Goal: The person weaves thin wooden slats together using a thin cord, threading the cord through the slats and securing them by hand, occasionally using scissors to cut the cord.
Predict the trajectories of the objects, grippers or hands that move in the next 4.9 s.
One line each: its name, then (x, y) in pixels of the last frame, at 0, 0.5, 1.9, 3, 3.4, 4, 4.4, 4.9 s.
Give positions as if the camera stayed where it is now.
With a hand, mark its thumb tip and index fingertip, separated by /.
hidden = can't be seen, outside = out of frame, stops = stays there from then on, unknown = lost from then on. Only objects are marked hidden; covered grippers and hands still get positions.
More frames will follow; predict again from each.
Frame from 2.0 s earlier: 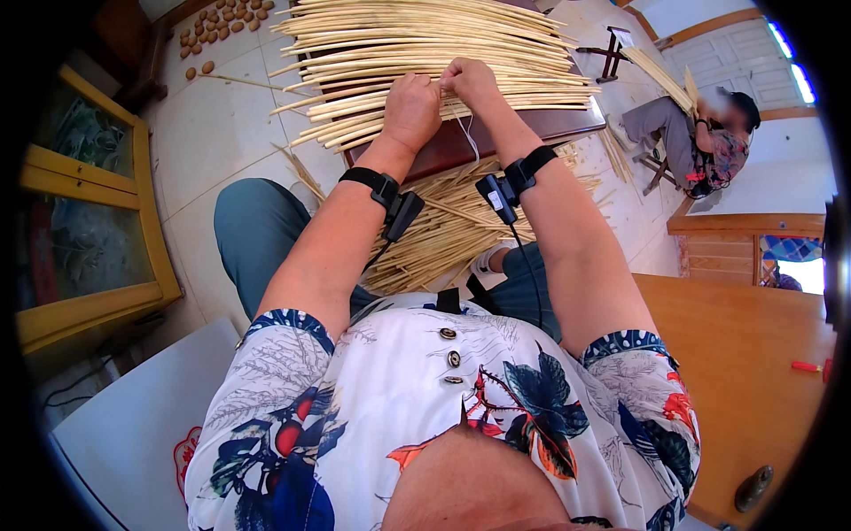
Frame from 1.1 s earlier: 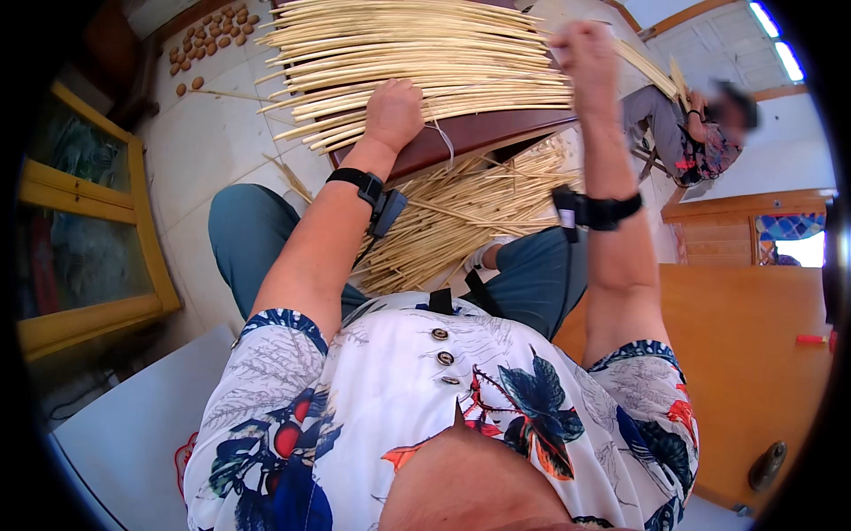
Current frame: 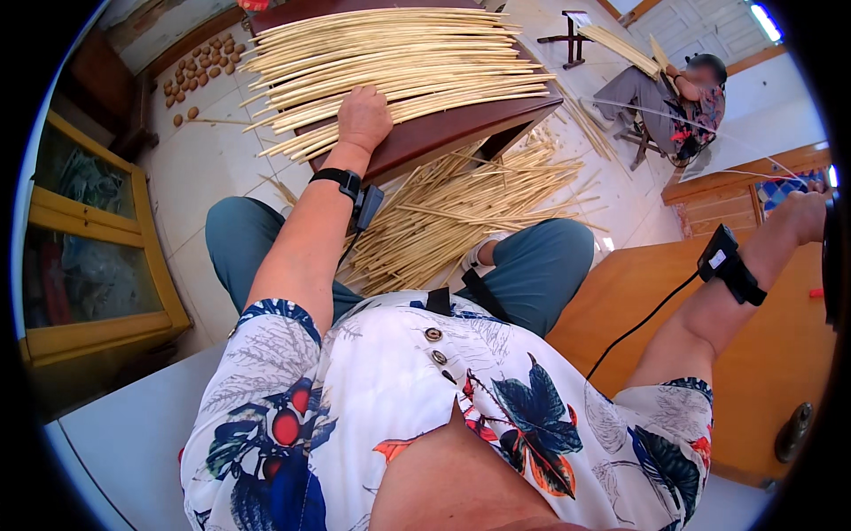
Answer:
thin white cord: (691, 129) (617, 143) (485, 148) (476, 144) (480, 143) (475, 144) (474, 145) hidden
left hand: (384, 103)/(380, 107) (392, 116)/(386, 110) (396, 142)/(383, 104) unknown

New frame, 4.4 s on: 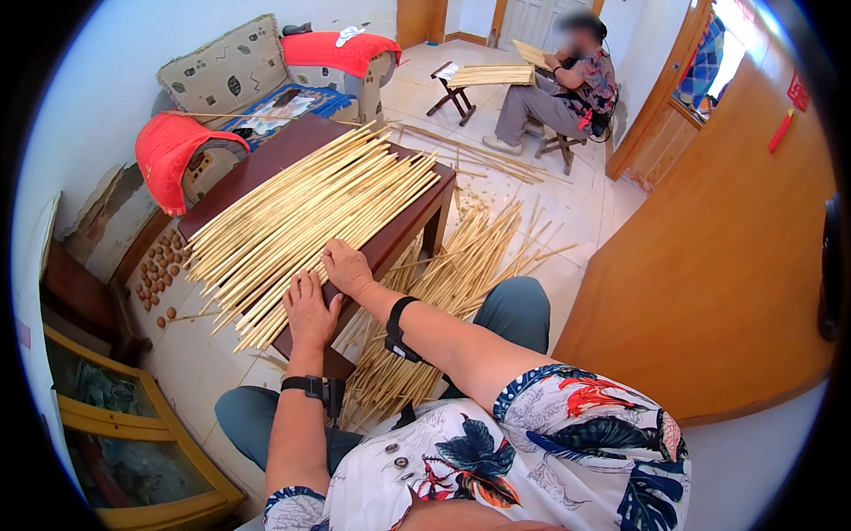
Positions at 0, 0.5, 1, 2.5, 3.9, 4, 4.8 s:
thin white cord: (398, 265) hidden hidden (366, 314) (366, 298) stops
left hand: (338, 297)/(311, 272) (340, 288)/(304, 262) (332, 286)/(301, 269) (306, 265)/(305, 267) (313, 263)/(309, 266) stops
right hand: (325, 254)/(329, 252) (330, 248)/(333, 249) (325, 253)/(332, 249) (336, 265)/(346, 259) (330, 263)/(332, 266) (330, 268)/(334, 271) (333, 270)/(335, 274)

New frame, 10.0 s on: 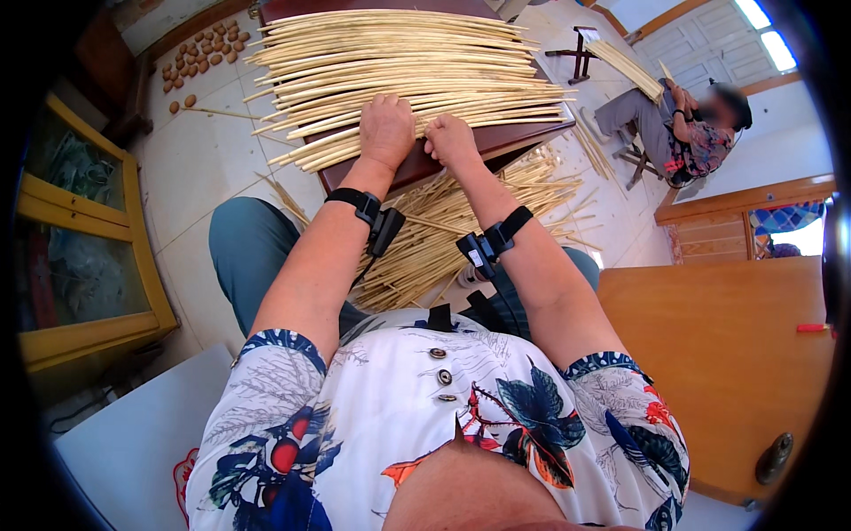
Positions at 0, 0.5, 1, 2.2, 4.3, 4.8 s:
panel of thin wooden slats: (404, 78) (404, 80) (401, 76) (399, 76) (430, 83) (431, 84)
thin white cord: (440, 174) (436, 170) (459, 157) (447, 151) hidden (680, 238)
left hand: (411, 113)/(404, 113) (413, 116)/(408, 115) (411, 115)/(408, 116) (408, 116)/(413, 116) (438, 161)/(415, 114) (443, 157)/(416, 109)
right hand: (431, 127)/(429, 139) (424, 121)/(422, 128) (434, 105)/(436, 110) (416, 99)/(421, 104) unknown

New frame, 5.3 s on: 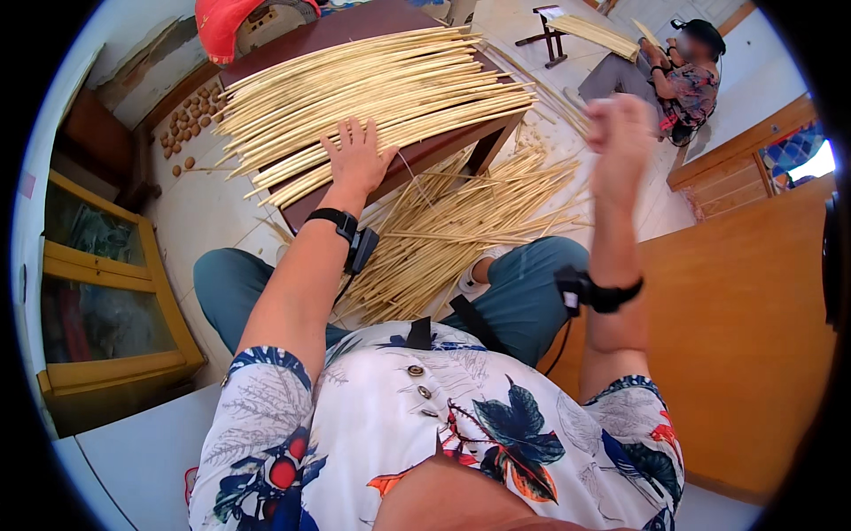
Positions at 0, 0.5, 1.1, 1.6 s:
left hand: (394, 146)/(370, 119) (412, 139)/(382, 114) unknown
right hand: (616, 104)/(610, 104) (457, 113)/(462, 114) (429, 129)/(431, 127) (435, 118)/(439, 114)

